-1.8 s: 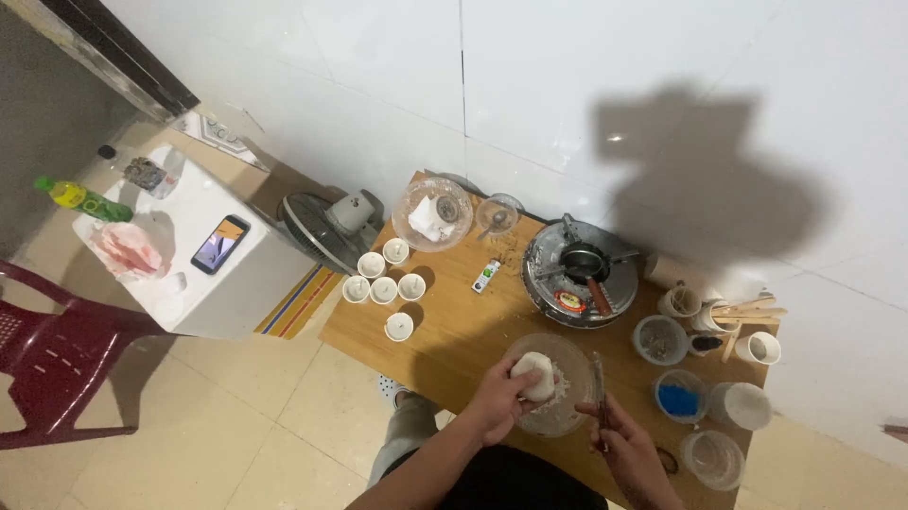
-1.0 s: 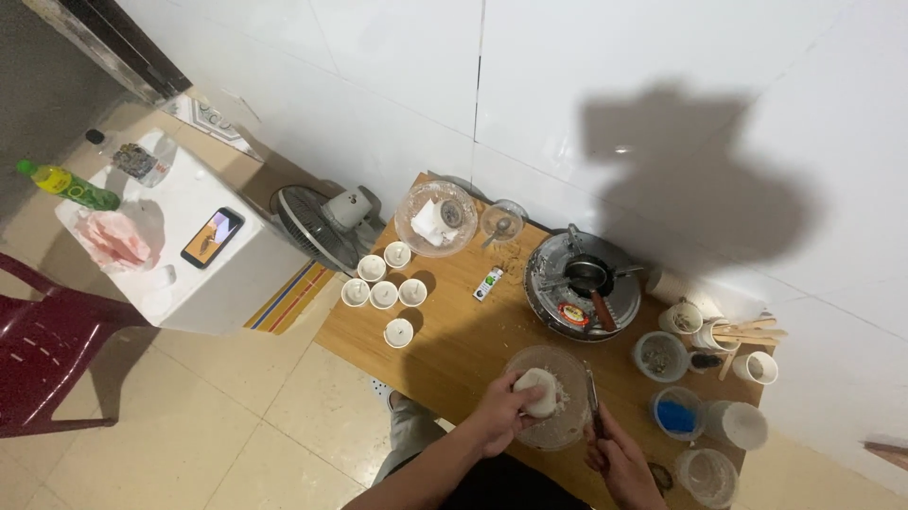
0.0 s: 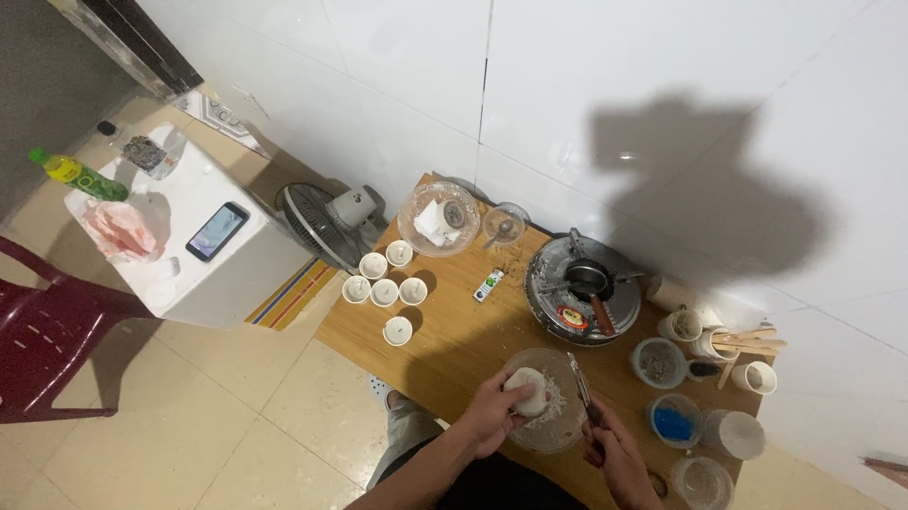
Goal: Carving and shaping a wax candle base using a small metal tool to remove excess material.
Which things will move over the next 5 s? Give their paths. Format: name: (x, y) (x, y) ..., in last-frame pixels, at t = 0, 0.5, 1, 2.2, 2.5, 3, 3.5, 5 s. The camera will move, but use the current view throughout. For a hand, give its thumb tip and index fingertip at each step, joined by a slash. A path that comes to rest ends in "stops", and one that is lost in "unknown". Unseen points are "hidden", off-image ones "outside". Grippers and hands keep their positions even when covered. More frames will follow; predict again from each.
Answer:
white wax block: (526, 391) (525, 391) (525, 392) (526, 395) (523, 394) (527, 394) (533, 395) (546, 380)
small metal knife: (583, 391) (582, 390) (580, 390) (583, 399) (580, 397) (584, 398) (585, 391) (572, 416)
right hand: (594, 433)/(581, 396) (597, 429)/(579, 405) (594, 427)/(577, 414) (596, 437)/(581, 413) (595, 429)/(580, 420) (594, 423)/(588, 431) (592, 412)/(589, 433) (576, 442)/(575, 446)

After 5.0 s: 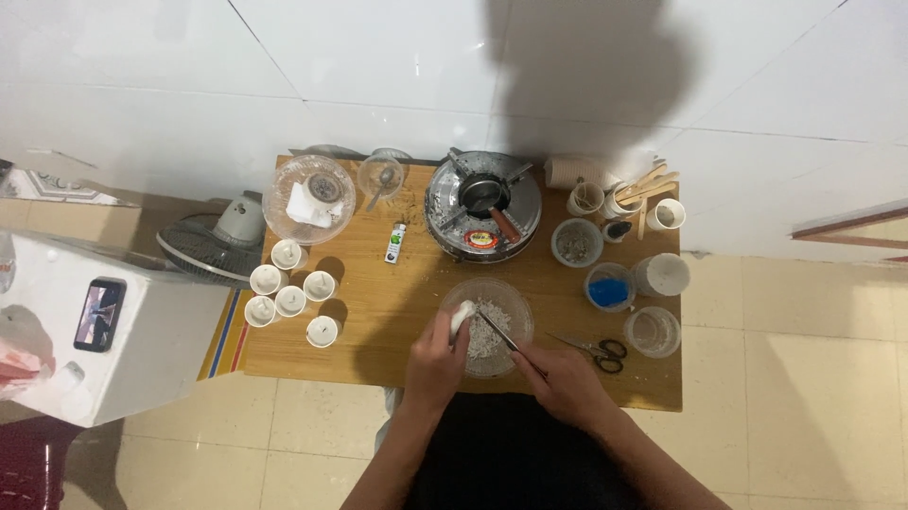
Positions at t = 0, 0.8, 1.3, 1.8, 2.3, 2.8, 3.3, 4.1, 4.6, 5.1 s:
white wax block: (461, 319) (467, 325) (468, 325) (466, 329) (452, 320) (469, 328) (468, 333) (463, 333) stops
small metal knife: (504, 337) (506, 336) (508, 343) (504, 338) (521, 324) (532, 314) (527, 320) (521, 316) (528, 313) (529, 326)
left hand: (467, 322)/(462, 310) (475, 329)/(468, 320) (474, 330)/(467, 326) (478, 332)/(466, 327) (453, 321)/(450, 304) (472, 330)/(471, 319) (468, 336)/(471, 323) (456, 319)/(470, 308) (449, 320)/(465, 312) (455, 325)/(468, 318)
right hand: (514, 360)/(517, 362) (518, 359)/(514, 358) (517, 362)/(510, 352) (516, 361)/(517, 360) (526, 351)/(525, 350) (543, 344)/(530, 333) (527, 334)/(516, 323) (530, 332)/(506, 327) (533, 347)/(506, 310) (533, 360)/(501, 330)

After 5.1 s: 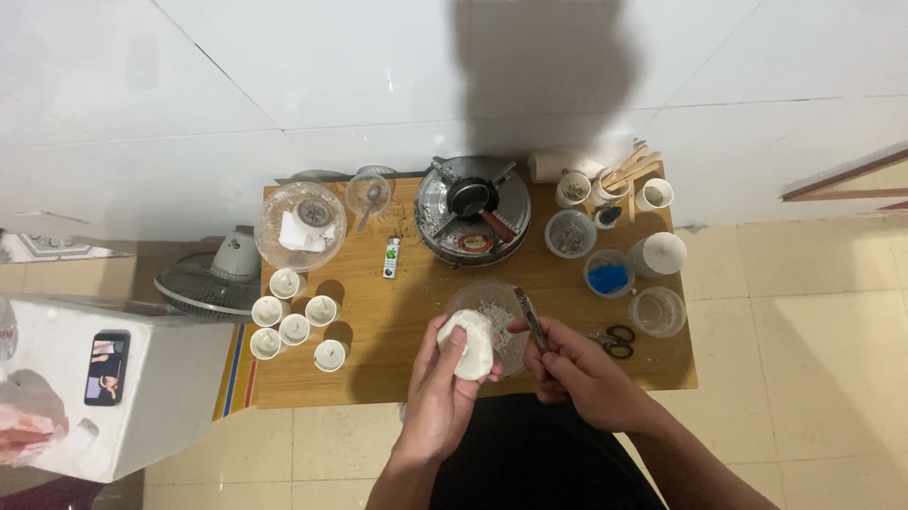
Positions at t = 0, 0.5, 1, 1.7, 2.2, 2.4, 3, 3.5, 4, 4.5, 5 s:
white wax block: (467, 344) (470, 342) (464, 335) (461, 340) (462, 340) (462, 341) (471, 349) (472, 355) (480, 366) (487, 370) (487, 370)
small metal knife: (533, 323) (534, 328) (547, 309) (540, 308) (539, 310) (537, 311) (523, 334) (527, 352) (528, 375) stops
left hand: (459, 332)/(471, 323) (463, 328)/(473, 318) (452, 321)/(466, 314) (451, 326)/(463, 317) (455, 326)/(468, 318) (455, 326)/(469, 320) (466, 337)/(469, 324) (459, 336)/(471, 329) (469, 347)/(482, 339) (468, 346)/(489, 344) (467, 349)/(485, 348)
right hand: (542, 356)/(506, 330) (534, 355)/(508, 324) (544, 310)/(532, 299) (533, 316)/(512, 311) (540, 326)/(521, 336) (539, 330)/(517, 336) (543, 337)/(509, 326) (542, 357)/(505, 336) (530, 383)/(505, 334) stops

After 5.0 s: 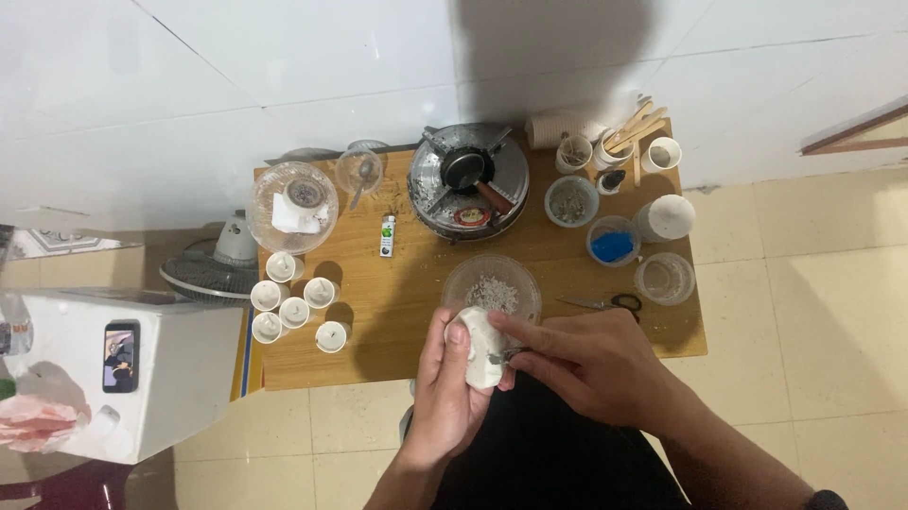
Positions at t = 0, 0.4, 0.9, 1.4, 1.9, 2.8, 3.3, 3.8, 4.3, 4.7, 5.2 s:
white wax block: (478, 347) (476, 347) (476, 348) (475, 351) (478, 341) (484, 306) (487, 308) (490, 314) (484, 318) (486, 323) (483, 328)
small metal knife: (511, 356) (509, 353) (508, 353) (509, 352) (503, 332) (519, 311) (526, 315) (531, 317) (522, 327) stops
left hand: (457, 327)/(476, 325) (453, 330)/(470, 322) (451, 336)/(471, 330) (452, 339)/(472, 330) (457, 323)/(478, 325) (461, 277)/(487, 291) (463, 289)/(479, 284) (466, 296)/(486, 293) (458, 290)/(488, 300) (461, 293)/(492, 305) (461, 300)/(485, 307)
right hand: (515, 363)/(495, 315) (512, 362)/(493, 318) (511, 361)/(492, 319) (511, 361)/(490, 324) (511, 342)/(491, 310) (512, 325)/(487, 273) (523, 325)/(496, 274) (525, 327)/(499, 280) (514, 344)/(489, 286) (512, 348)/(485, 290) (514, 348)/(486, 295)

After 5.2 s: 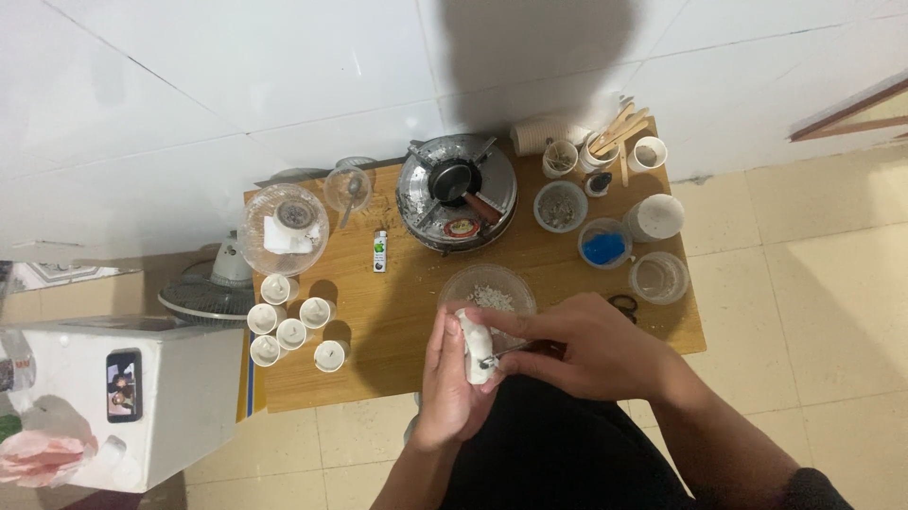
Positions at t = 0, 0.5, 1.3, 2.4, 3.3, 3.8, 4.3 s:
white wax block: (475, 346) (476, 345) (478, 347) (476, 324) (474, 332) stops
small metal knife: (509, 353) (508, 356) (510, 347) (513, 325) stops
left hand: (451, 319)/(476, 324) (451, 320)/(468, 328) (452, 323)/(474, 328) (454, 301)/(472, 294) stops
right hand: (505, 367)/(474, 316) (505, 368)/(473, 313) (507, 358)/(474, 318) (508, 330)/(478, 292) (511, 328)/(481, 303) stops

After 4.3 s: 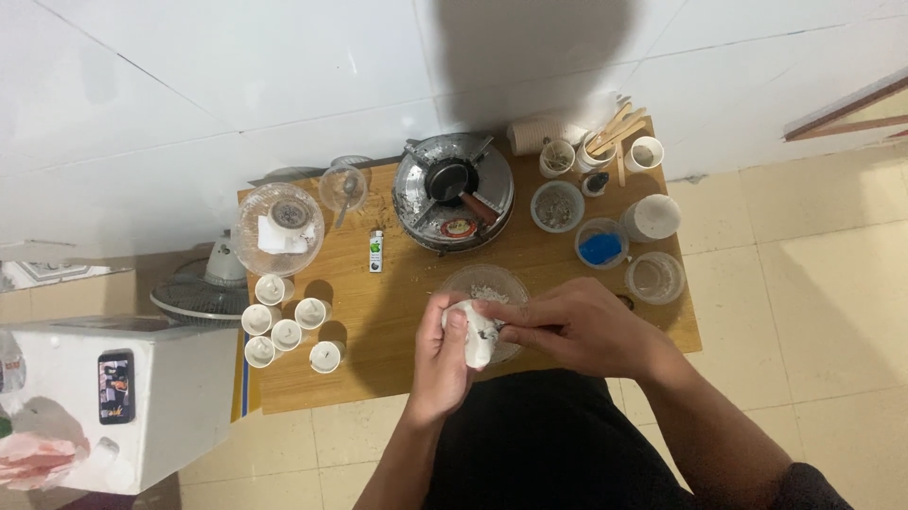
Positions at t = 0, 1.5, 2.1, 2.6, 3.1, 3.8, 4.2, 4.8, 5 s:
white wax block: (474, 334) (473, 339) (476, 346) (472, 338) (470, 338) (470, 344) (475, 349) stops
left hand: (452, 308)/(469, 302) (468, 317)/(478, 309) (474, 323)/(485, 312) (460, 312)/(478, 304) (465, 314)/(478, 304) (474, 319)/(480, 309) (481, 327)/(486, 316) stops
right hand: (507, 329)/(476, 306) (517, 338)/(482, 305) (515, 339)/(489, 322) (510, 342)/(477, 307) (510, 337)/(474, 308) (514, 346)/(477, 318) (517, 341)/(487, 322) (515, 350)/(477, 325) (513, 347)/(481, 328)

